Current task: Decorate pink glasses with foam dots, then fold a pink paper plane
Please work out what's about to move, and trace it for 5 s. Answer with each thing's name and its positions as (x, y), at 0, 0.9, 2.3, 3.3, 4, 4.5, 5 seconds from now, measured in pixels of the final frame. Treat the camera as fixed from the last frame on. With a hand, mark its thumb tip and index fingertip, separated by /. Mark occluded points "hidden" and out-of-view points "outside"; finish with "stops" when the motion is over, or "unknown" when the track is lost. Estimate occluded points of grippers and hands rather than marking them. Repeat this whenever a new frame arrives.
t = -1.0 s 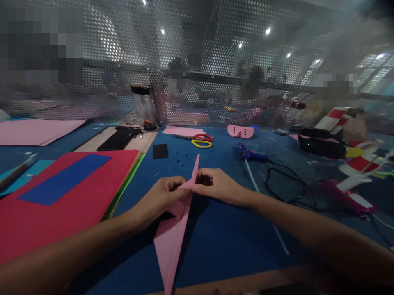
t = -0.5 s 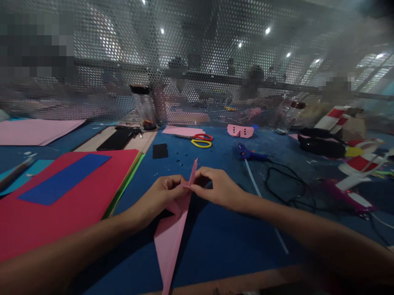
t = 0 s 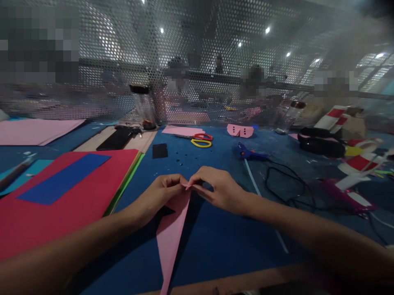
folded pink paper plane: (175, 225) (180, 226) (180, 230) (180, 227) (182, 222) (187, 218) (198, 204)
left hand: (192, 185)/(187, 192) (193, 185)/(189, 191) (193, 187)/(188, 192) (191, 183)/(187, 190) (189, 178)/(183, 186) (186, 174)/(182, 181) (183, 172)/(179, 178)
right hand: (194, 188)/(190, 187) (193, 186)/(191, 185) (192, 189)/(195, 194) (188, 195)/(195, 201) (188, 205)/(192, 211) (190, 205)/(194, 208) (197, 190)/(199, 195)

